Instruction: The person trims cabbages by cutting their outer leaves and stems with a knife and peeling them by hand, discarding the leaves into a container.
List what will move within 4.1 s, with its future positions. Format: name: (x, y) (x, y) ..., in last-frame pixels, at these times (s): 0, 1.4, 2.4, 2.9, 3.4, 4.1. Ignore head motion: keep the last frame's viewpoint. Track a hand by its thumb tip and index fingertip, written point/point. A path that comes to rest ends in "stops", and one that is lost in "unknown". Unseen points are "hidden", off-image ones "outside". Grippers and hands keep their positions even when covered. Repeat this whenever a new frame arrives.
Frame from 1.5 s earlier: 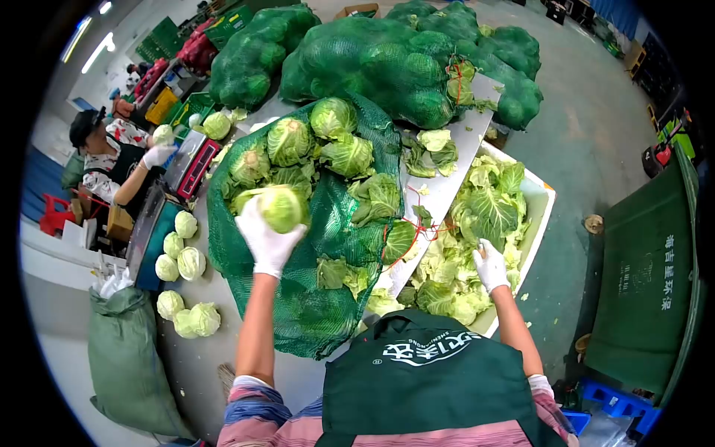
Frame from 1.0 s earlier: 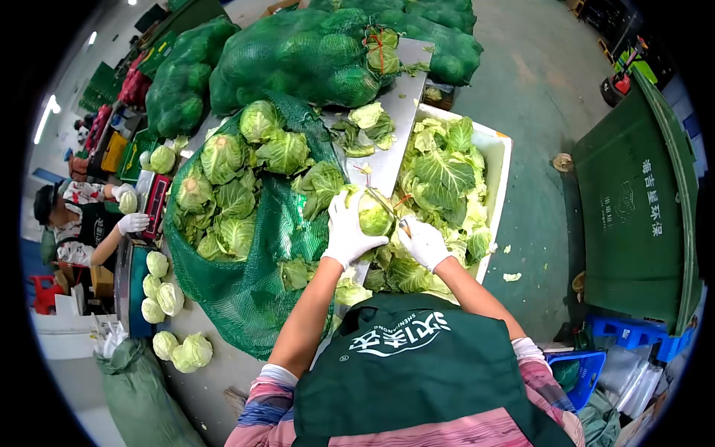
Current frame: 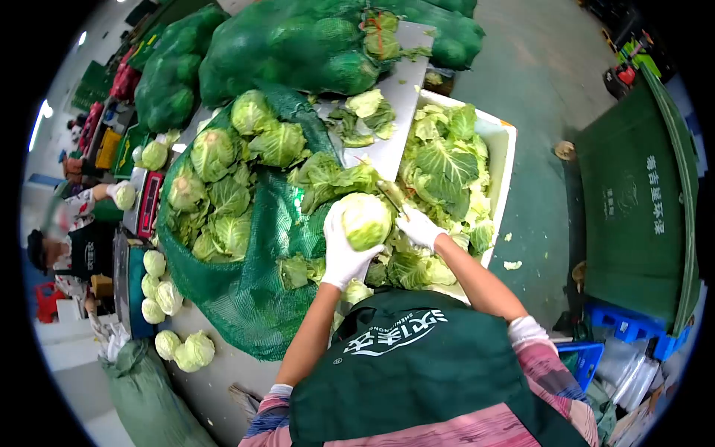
small knife: (390, 197) (347, 223) (367, 195) (390, 188) (393, 199) hidden
left hand: (380, 247)/(342, 205) (355, 238)/(333, 212) (355, 240)/(335, 209) (349, 237)/(331, 210) (377, 242)/(329, 213) (375, 241)/(329, 209)
right hand: (400, 223)/(401, 214) (370, 235)/(362, 205) (361, 223)/(373, 188) (384, 204)/(384, 199) (393, 211)/(400, 191) (360, 199)/(369, 188)

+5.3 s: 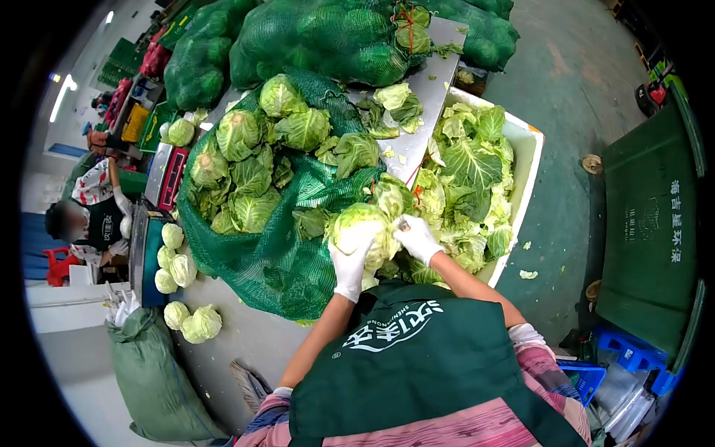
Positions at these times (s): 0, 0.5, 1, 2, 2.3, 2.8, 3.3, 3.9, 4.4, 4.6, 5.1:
pale green cabbage: (361, 232) (378, 221) (371, 233) (366, 231) (367, 231) (356, 227) (341, 224) (347, 237) (352, 235) (347, 246) (364, 259)
small knife: hidden (374, 208) (409, 184) (407, 181) (397, 194) (397, 193) (397, 191) (410, 203) (390, 231) stops
left hand: (372, 239)/(344, 225) (394, 235)/(358, 200) (385, 246)/(344, 229) (376, 256)/(345, 219) (378, 257)/(348, 221) (355, 239)/(341, 215) (319, 224)/(334, 208) (317, 241)/(342, 224) (306, 229)/(345, 218) (303, 233)/(347, 220) (331, 239)/(365, 229)
right hand: (395, 231)/(395, 229) (387, 220)/(398, 194) (413, 200)/(417, 193) (395, 202)/(424, 177) (391, 215)/(417, 182) (366, 223)/(401, 183) (385, 226)/(420, 182) (420, 216)/(417, 205) (374, 251)/(378, 228) (378, 247)/(383, 229) (387, 272)/(384, 226)

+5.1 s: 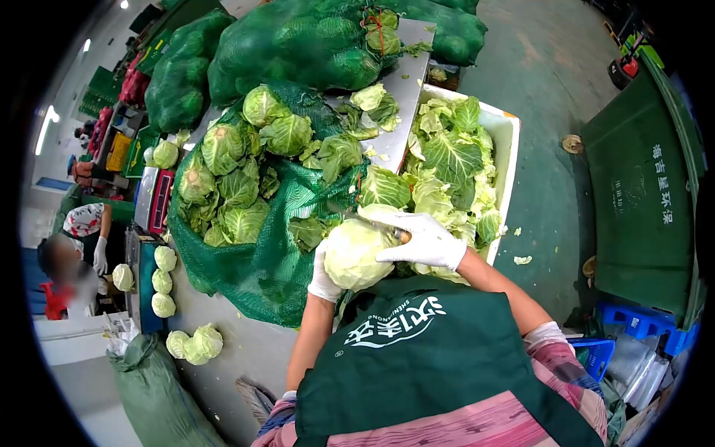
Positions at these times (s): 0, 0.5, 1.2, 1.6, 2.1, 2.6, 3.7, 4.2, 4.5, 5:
pale green cabbage: (357, 254) (361, 271) (234, 340) (223, 331) stops
pale green cabbage: (244, 220) (244, 220) (244, 220) (244, 220) (272, 217) (313, 205) (371, 164) (344, 187) (337, 200) (337, 191)
small knife: (375, 223) (388, 197) hidden hidden hidden hidden (396, 175) (382, 166) (358, 167) (333, 183)
left hand: (322, 237)/(355, 226) (325, 247)/(359, 240) (224, 349)/(229, 326) (219, 204)/(212, 206) (311, 239)/(290, 214) (312, 211)/(284, 199) (383, 178)/(357, 139) (353, 206)/(325, 179) (345, 208)/(308, 191) (359, 202)/(319, 175)
right hand: (381, 261)/(373, 216) (401, 223)/(402, 219) (399, 231)/(404, 220) (420, 225)/(423, 198) (386, 191)/(387, 175) (339, 212)/(350, 191) (396, 185)/(401, 189) (385, 191)/(390, 176) (367, 191)/(371, 173) (346, 195)/(346, 171)

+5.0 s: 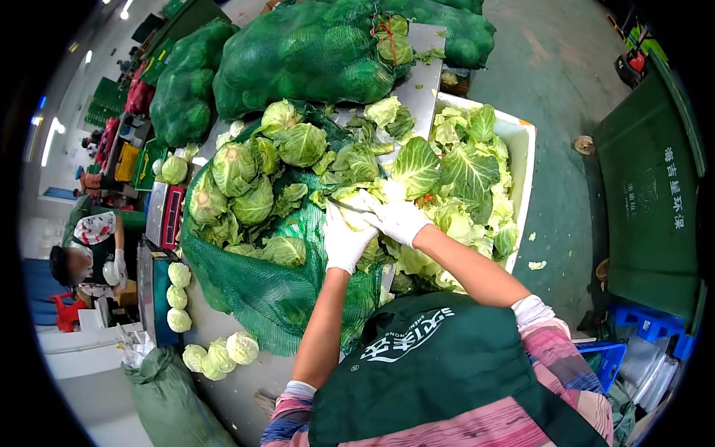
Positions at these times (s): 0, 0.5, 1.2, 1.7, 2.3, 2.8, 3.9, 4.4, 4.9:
pale green cabbage: (355, 215) (350, 235) (379, 200) (383, 212) (370, 216) (377, 213) (376, 213) (386, 218) (390, 198)
small knife: (351, 207) (444, 159) (383, 189) hidden hidden (371, 202) (372, 202) (407, 172) (386, 188)
large veined cabbage leaf: (416, 168) (416, 168) (416, 168) (413, 159) (438, 172) (438, 172) hidden hidden hidden
left hand: (378, 225)/(336, 198) (365, 261)/(323, 225) (398, 216)/(357, 184) (395, 237)/(357, 202) (370, 236)/(343, 199) (389, 232)/(355, 198) (394, 229)/(348, 199) (393, 246)/(362, 197) (404, 215)/(367, 184)
right hand: (365, 219)/(364, 193) (443, 166)/(452, 155) (395, 198)/(400, 170) (424, 166)/(416, 160) (398, 224)/(400, 219) (384, 212)/(389, 188) (386, 213)/(382, 182) (416, 186)/(417, 161) (405, 201)/(402, 175)

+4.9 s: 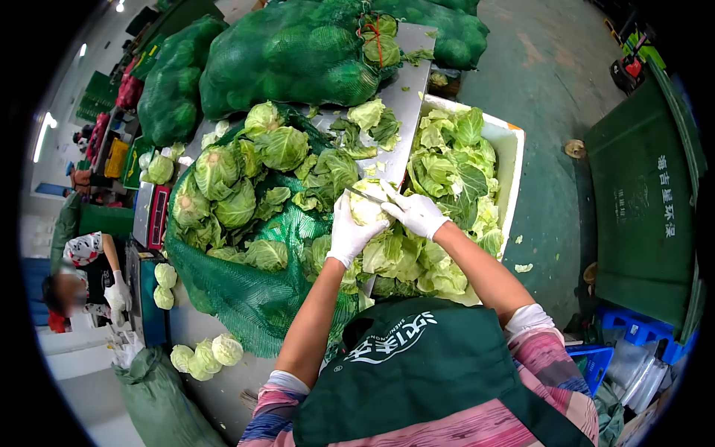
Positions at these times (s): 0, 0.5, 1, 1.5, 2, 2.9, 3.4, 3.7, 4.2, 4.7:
pale green cabbage: (370, 205) (367, 221) (365, 217) (357, 230) (357, 232) (346, 220) (352, 232) (334, 228) (339, 233) (364, 240)
small knife: (365, 196) (419, 176) (377, 196) (363, 195) (394, 175) (365, 191) (389, 188) (373, 194) (364, 202) (377, 218)
light green cabbage leaf: hidden hidden hidden hidden (385, 198) (379, 180) stops
left hand: (384, 222)/(347, 190) (373, 249)/(340, 205) (381, 238)/(342, 206) (363, 249)/(331, 217) (366, 255)/(334, 220) (332, 230)/(327, 216) (339, 240)/(331, 227) (340, 227)/(318, 207) (297, 233)/(342, 218) (378, 250)/(345, 221)
right hand: (384, 209)/(382, 182) (422, 185)/(436, 166) (373, 217)/(386, 207) (367, 224)/(382, 200) (404, 201)/(412, 201) (359, 225)/(378, 211) (399, 220)/(402, 209) (392, 227)/(389, 214) (366, 236)/(370, 195) (375, 241)/(388, 230)

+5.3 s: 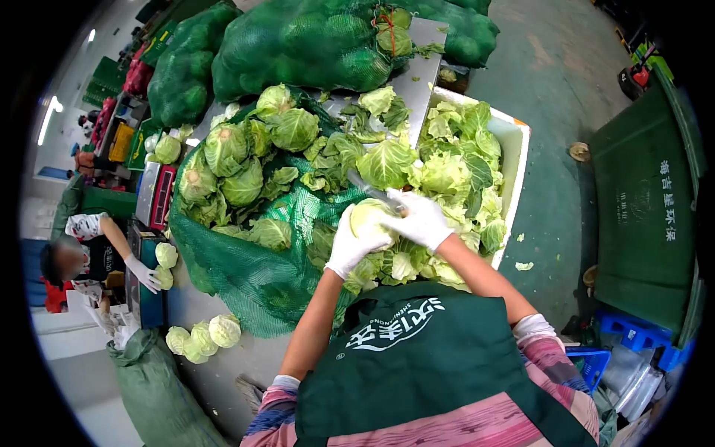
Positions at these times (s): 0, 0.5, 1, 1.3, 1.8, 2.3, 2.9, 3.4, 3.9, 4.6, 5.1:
pale green cabbage: (372, 223) (367, 224) (360, 219) (363, 222) (360, 224) (353, 224) (355, 232) (343, 239) (356, 217) (376, 215) (371, 221)
small knife: (373, 192) (407, 188) (365, 200) (414, 180) (383, 191) (367, 194) (402, 186) (383, 167) (395, 202) (366, 208) (427, 176)
left hand: (385, 242)/(356, 208) (378, 240)/(352, 206) (352, 216)/(345, 205) (339, 219)/(351, 204) (337, 228)/(349, 209) (377, 241)/(336, 205) (327, 241)/(346, 216) (303, 235)/(344, 216) (345, 208)/(341, 200) (392, 236)/(355, 204) (384, 241)/(349, 209)
right hand: (382, 218)/(392, 193) (405, 211)/(412, 197) (361, 236)/(383, 192) (406, 198)/(405, 192) (382, 227)/(385, 196) (376, 218)/(378, 197) (409, 212)/(420, 213) (384, 201)/(384, 200) (382, 209)/(384, 193) (384, 221)/(387, 192) (432, 182)/(437, 173)

